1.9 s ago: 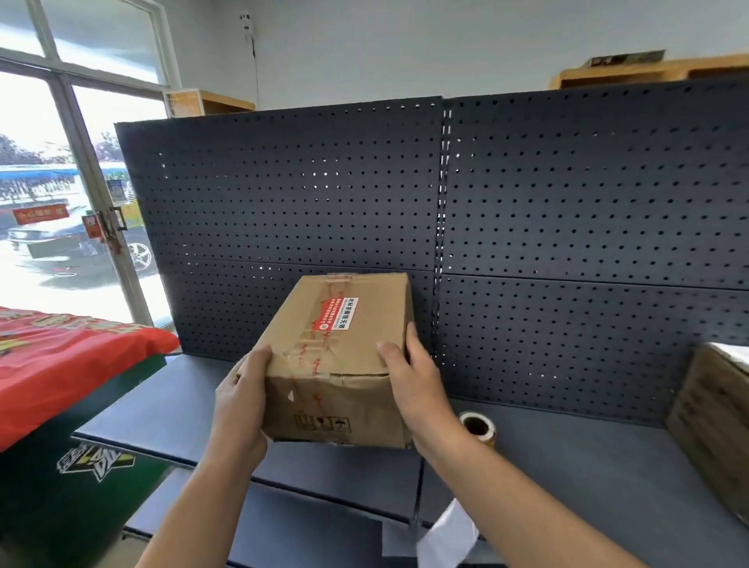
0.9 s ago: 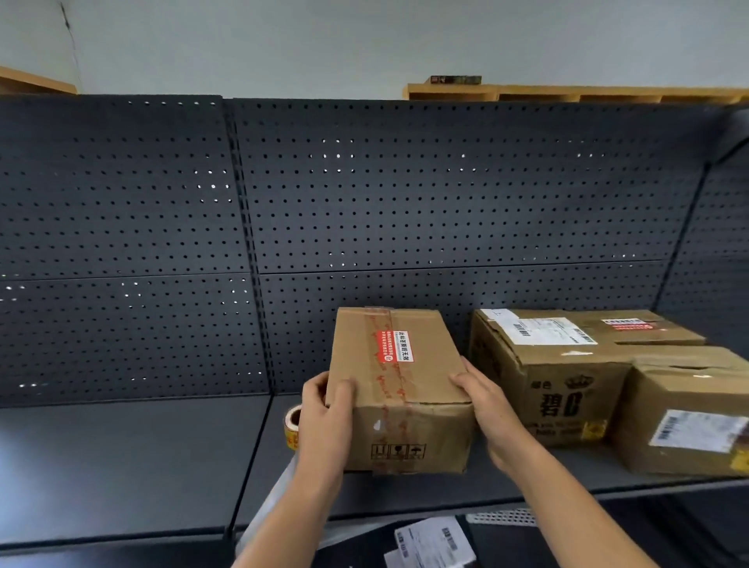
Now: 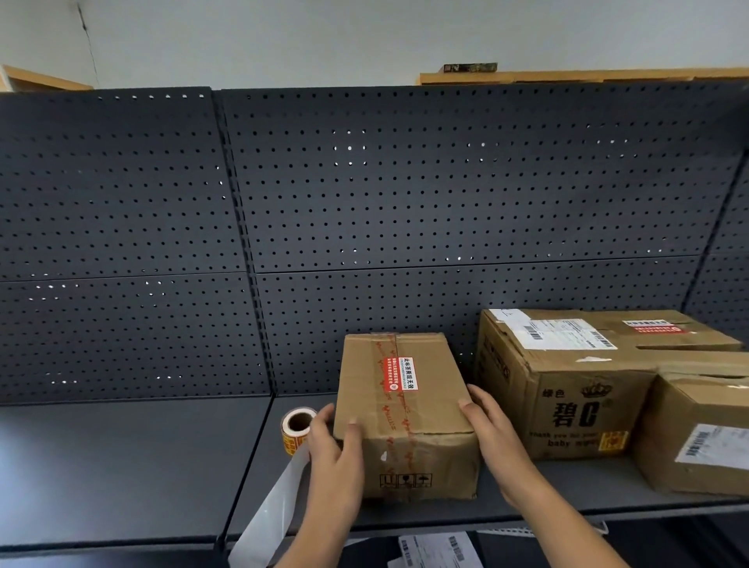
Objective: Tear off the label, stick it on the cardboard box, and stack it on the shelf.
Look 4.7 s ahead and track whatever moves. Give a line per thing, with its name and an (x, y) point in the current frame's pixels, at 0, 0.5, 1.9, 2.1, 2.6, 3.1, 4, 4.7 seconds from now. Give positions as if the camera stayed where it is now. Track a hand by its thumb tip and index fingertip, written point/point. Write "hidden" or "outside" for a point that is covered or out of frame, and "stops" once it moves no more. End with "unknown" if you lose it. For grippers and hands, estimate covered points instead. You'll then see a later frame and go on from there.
brown cardboard box with red-printed tape: (404, 416) (398, 427) (408, 417) (409, 417) (403, 416) (415, 402) (413, 401) (423, 399)
left hand: (350, 413)/(335, 398) (312, 390)/(309, 379) (326, 409)/(343, 405) (329, 423)/(344, 412) (353, 420)/(347, 399) (350, 351)/(347, 359) (344, 342)/(353, 361) (303, 448)/(289, 444)
right hand: (463, 397)/(463, 381) (422, 443)/(459, 419) (481, 441)/(499, 404) (471, 455)/(479, 416) (479, 429)/(479, 401) (491, 356)/(495, 346) (465, 345)/(463, 331) (362, 374)/(358, 368)

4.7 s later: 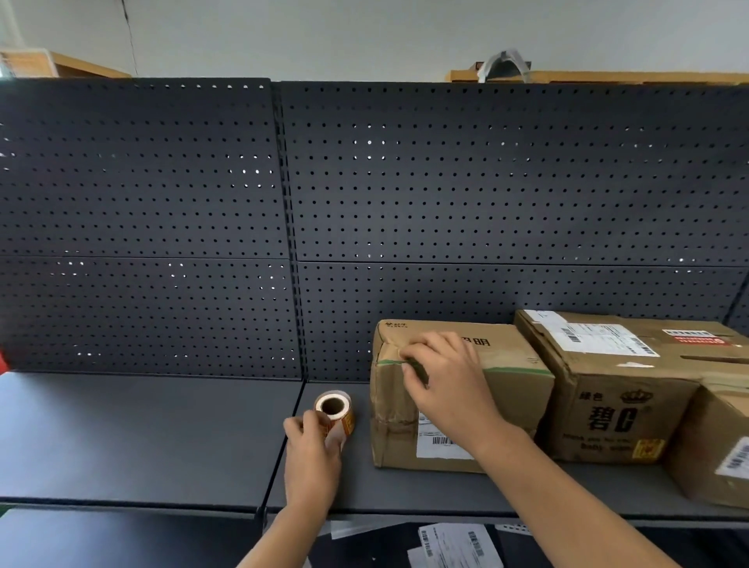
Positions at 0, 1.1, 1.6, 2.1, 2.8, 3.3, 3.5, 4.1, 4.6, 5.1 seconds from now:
roll of yellow labels with white backing strip: (334, 413) (324, 413) (319, 408) (315, 407) (317, 410) stops
left hand: (338, 431)/(325, 426) (322, 447)/(333, 437) (314, 436)/(321, 430) (315, 435)/(320, 431) (311, 447)/(318, 431) (320, 439)/(312, 427) (320, 438)/(309, 421) (301, 449)/(320, 443) (296, 444)/(314, 436) (319, 429)/(322, 425)
right hand: (406, 363)/(401, 357) (331, 437)/(329, 448) (320, 443)/(314, 424) (319, 430)/(315, 431) (322, 437)/(319, 438) (325, 432)/(324, 438) (326, 430)/(325, 437) (334, 434)/(332, 444) (354, 435)/(349, 449) (348, 437)/(353, 444)

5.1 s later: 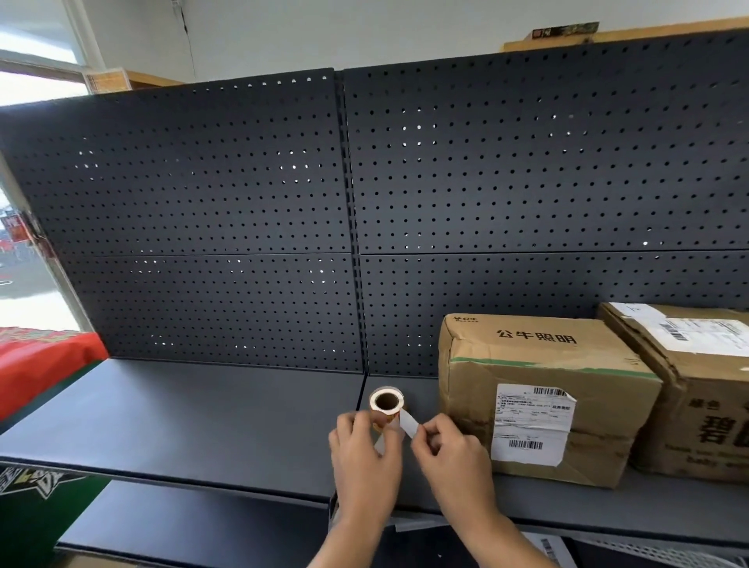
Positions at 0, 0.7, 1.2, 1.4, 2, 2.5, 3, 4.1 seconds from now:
yellow and red fragile sticker: (408, 424) (421, 406) (477, 395) (489, 397) (553, 371) (606, 339) (617, 338) (621, 350)
left hand: (390, 426)/(393, 422) (404, 412)/(408, 417) (454, 399)/(459, 401) (468, 398)/(474, 401) (533, 370)/(538, 369) (592, 340)/(589, 335) (604, 337)/(602, 337) (611, 339)/(611, 336)
right hand: (418, 435)/(424, 443) (457, 411)/(451, 405) (506, 397)/(501, 400) (510, 399)/(512, 404) (573, 374)/(575, 377) (628, 342)/(641, 336) (631, 337)/(637, 335) (625, 346)/(632, 344)

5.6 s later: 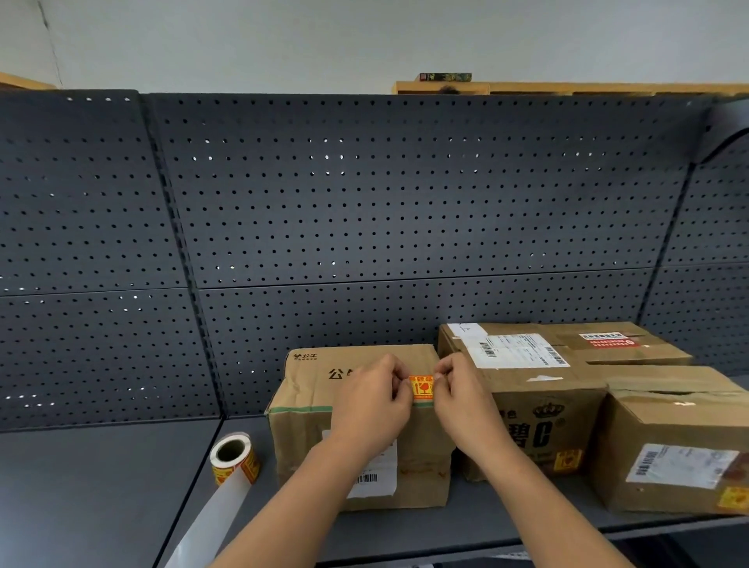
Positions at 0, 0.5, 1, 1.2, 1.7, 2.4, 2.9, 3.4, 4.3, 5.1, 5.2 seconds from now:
left hand: (410, 376)/(410, 375) (410, 361)/(405, 358) (409, 358)/(400, 358) (403, 359)/(402, 356) (415, 359)/(399, 356) (404, 362)/(403, 354) (407, 375)/(413, 362) (391, 371)/(406, 355) (303, 377)/(300, 381) (284, 475)/(295, 471) (282, 467)/(296, 463)
right hand: (436, 372)/(434, 373) (437, 365)/(436, 370) (435, 366)/(432, 366) (428, 364)/(431, 365) (433, 367)/(432, 368) (436, 363)/(433, 369) (437, 369)/(429, 370) (450, 379)/(440, 367) (439, 383)/(418, 385) (264, 386)/(300, 367) (261, 393)/(300, 380)

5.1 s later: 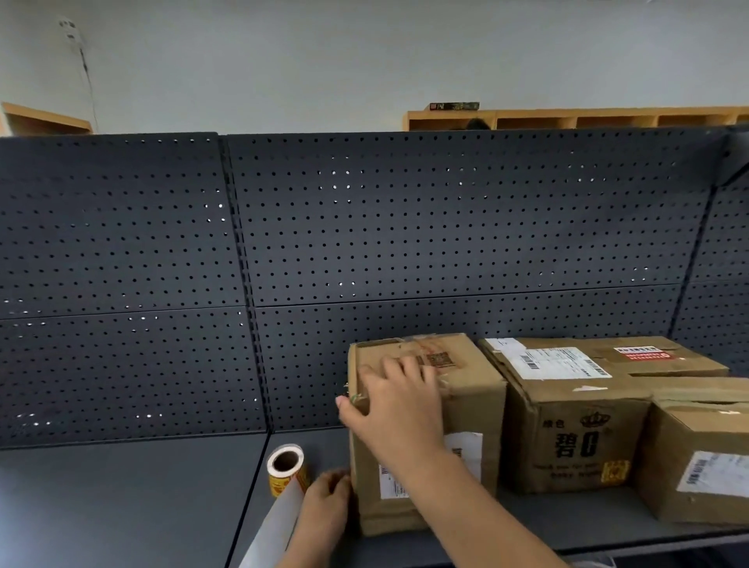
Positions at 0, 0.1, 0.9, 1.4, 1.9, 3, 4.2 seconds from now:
brown cardboard box with red-printed tape: (427, 431) (421, 431) (423, 430) (415, 414) (415, 436) (421, 433) (424, 434)
left hand: (344, 483)/(352, 480) (343, 475)/(356, 471) (366, 357)/(355, 334) (336, 386)/(336, 365) (324, 468)/(340, 459) (273, 519)/(280, 472) (281, 500)/(280, 480)
right hand: (339, 393)/(363, 377) (335, 400)/(363, 389) (501, 375)/(492, 368) (455, 368)/(460, 337) (342, 407)/(359, 376) (338, 442)/(339, 399) (296, 496)/(283, 503)

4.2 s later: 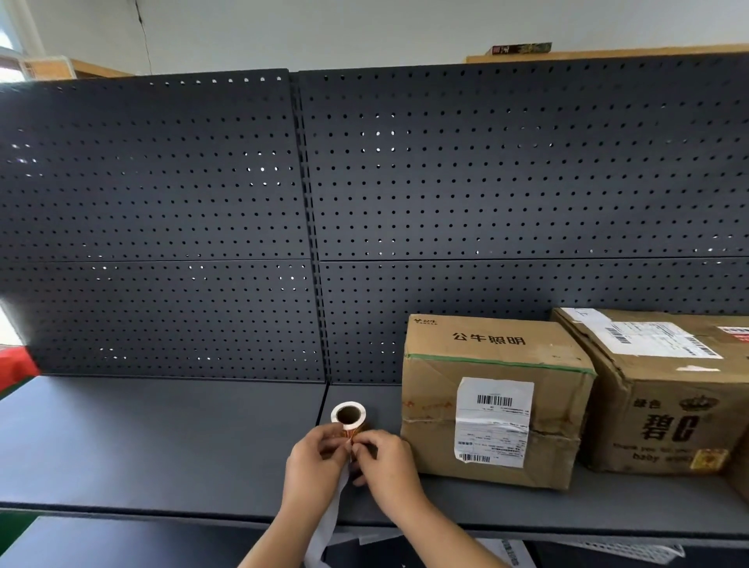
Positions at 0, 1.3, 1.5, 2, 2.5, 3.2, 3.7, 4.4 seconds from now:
yellow and red fragile sticker: hidden hidden hidden hidden (362, 440) (369, 446) (371, 444) (381, 414)
left hand: (346, 448)/(345, 429) (342, 454)/(339, 434) (338, 452)/(343, 431) (344, 448)/(341, 432) (338, 451)/(357, 450) (327, 449)/(349, 441) (318, 445)/(341, 440) (374, 419)/(381, 428)
right hand: (360, 445)/(348, 451) (353, 449)/(346, 452) (353, 447)/(348, 454) (353, 442)/(349, 453) (363, 452)/(353, 466) (377, 455)/(371, 480) (380, 451)/(383, 473) (375, 445)/(374, 431)

